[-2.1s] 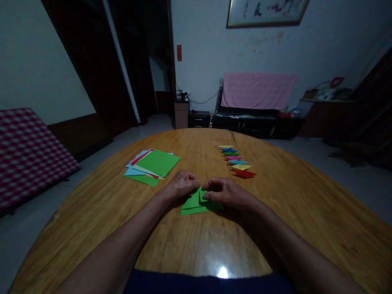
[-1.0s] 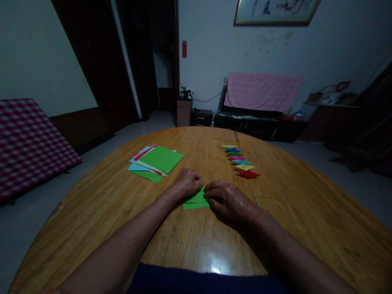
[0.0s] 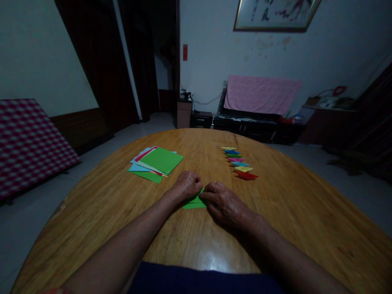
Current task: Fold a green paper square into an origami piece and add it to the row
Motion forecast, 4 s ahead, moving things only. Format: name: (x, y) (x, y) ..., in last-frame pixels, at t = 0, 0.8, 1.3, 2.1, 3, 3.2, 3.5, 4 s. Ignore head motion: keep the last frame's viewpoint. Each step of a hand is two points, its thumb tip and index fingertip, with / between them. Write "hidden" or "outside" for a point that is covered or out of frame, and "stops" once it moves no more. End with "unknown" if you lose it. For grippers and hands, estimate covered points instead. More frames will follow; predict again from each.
folded green origami paper: (197, 202) (196, 200) (197, 202) (205, 201) (206, 200) (202, 200) (200, 200) (204, 199)
left hand: (199, 184)/(199, 189) (198, 185)/(200, 188) (201, 188)/(200, 192) (202, 190)/(200, 193) (200, 190)/(198, 197) (200, 190)/(199, 197) (199, 192)/(200, 197) (199, 194)/(199, 198)
right hand: (209, 201)/(201, 203) (209, 204)/(203, 205) (210, 205)/(203, 205) (215, 207)/(202, 195) (232, 213)/(224, 214) (219, 208)/(209, 204) (210, 208)/(200, 202) (225, 205)/(220, 211)

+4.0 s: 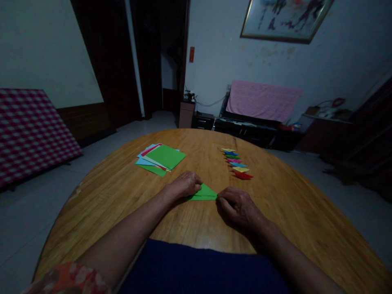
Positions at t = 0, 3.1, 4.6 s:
folded green origami paper: (203, 193) (210, 186) (208, 184)
right hand: (222, 198)/(217, 203) (214, 191)/(211, 195) (217, 189)/(212, 194)

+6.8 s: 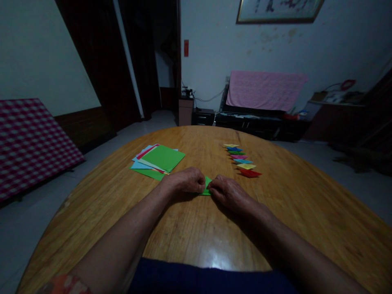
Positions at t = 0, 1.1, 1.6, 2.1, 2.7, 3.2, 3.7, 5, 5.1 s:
folded green origami paper: (207, 186) (206, 187) (205, 186) (204, 187) (204, 186) (206, 187) (207, 186) (216, 189) (216, 189)
left hand: (202, 190)/(200, 193) (199, 190)/(199, 192) (198, 189)/(199, 191) (196, 189)/(197, 191) (196, 187)/(196, 189) (205, 187)/(201, 188) (204, 188)/(202, 191) (210, 187)/(209, 190) (210, 187)/(209, 189)
right hand: (212, 189)/(209, 192) (212, 188)/(208, 190) (211, 187)/(208, 189) (211, 187)/(206, 187) (212, 187)/(205, 188) (211, 187)/(206, 187) (212, 187)/(205, 187) (227, 188)/(226, 193) (227, 188)/(227, 193)

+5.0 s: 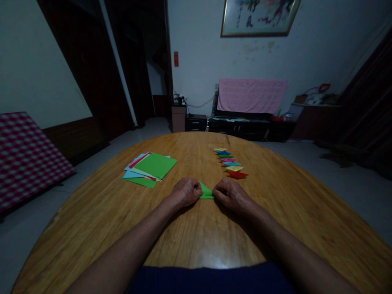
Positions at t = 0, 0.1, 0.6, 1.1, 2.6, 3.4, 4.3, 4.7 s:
folded green origami paper: (206, 192) (206, 192) (206, 192) (207, 192) (205, 192) (198, 191) stops
left hand: (200, 191)/(200, 193) (200, 191)/(200, 193) (201, 190)/(200, 193) (202, 191)/(200, 193) (197, 193)/(201, 194) (195, 192)/(199, 193) (195, 191)/(199, 186) (193, 186)/(192, 186)
right hand: (216, 191)/(216, 196) (216, 191)/(216, 196) (217, 192)/(217, 196) (217, 191)/(214, 193) (216, 191)/(217, 193) (202, 192)/(203, 191) (208, 194)/(211, 194) (207, 194)/(211, 193)

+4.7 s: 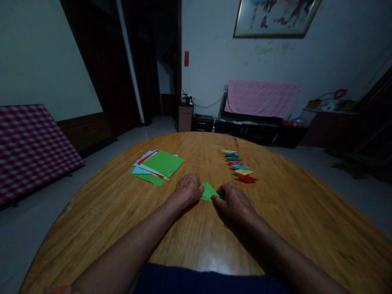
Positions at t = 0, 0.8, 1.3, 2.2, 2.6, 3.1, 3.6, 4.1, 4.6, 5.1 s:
folded green origami paper: (208, 192) (206, 192) (213, 181) (212, 189) stops
left hand: (200, 187)/(199, 187) (201, 187)/(204, 184) (207, 184)/(207, 182) (202, 194)/(203, 194) (199, 195)/(199, 197) (201, 192)/(194, 199) (200, 190)/(193, 198) (199, 190)/(193, 197) stops
right hand: (215, 196)/(219, 196) (216, 195)/(219, 188) (216, 182)/(214, 181) (215, 195)/(214, 198) (220, 198)/(220, 202) (219, 194)/(220, 199) (219, 192)/(221, 198) stops

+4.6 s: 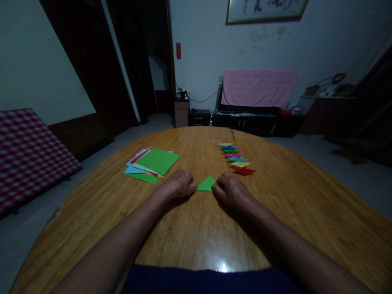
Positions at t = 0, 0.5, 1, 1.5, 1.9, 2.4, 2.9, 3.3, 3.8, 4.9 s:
folded green origami paper: (206, 185) (206, 185) (206, 185) (205, 184) (203, 185) (205, 184) (203, 185) (206, 184) (210, 184) (215, 186)
left hand: (195, 184)/(189, 191) (195, 184)/(190, 190) (195, 184)/(190, 190) (194, 185)/(192, 190) (193, 185)/(191, 189) (193, 188)/(200, 190) (187, 195)/(188, 199) (200, 180)/(207, 171) (205, 188)/(207, 182) (207, 187)/(207, 183)
right hand: (215, 185)/(219, 190) (215, 185)/(218, 190) (215, 185)/(219, 190) (213, 187)/(209, 188) (207, 193)/(205, 194) (210, 192)/(203, 191) (210, 192)/(203, 192) (210, 191)/(203, 190) (219, 190)/(211, 188) (227, 193)/(227, 194)

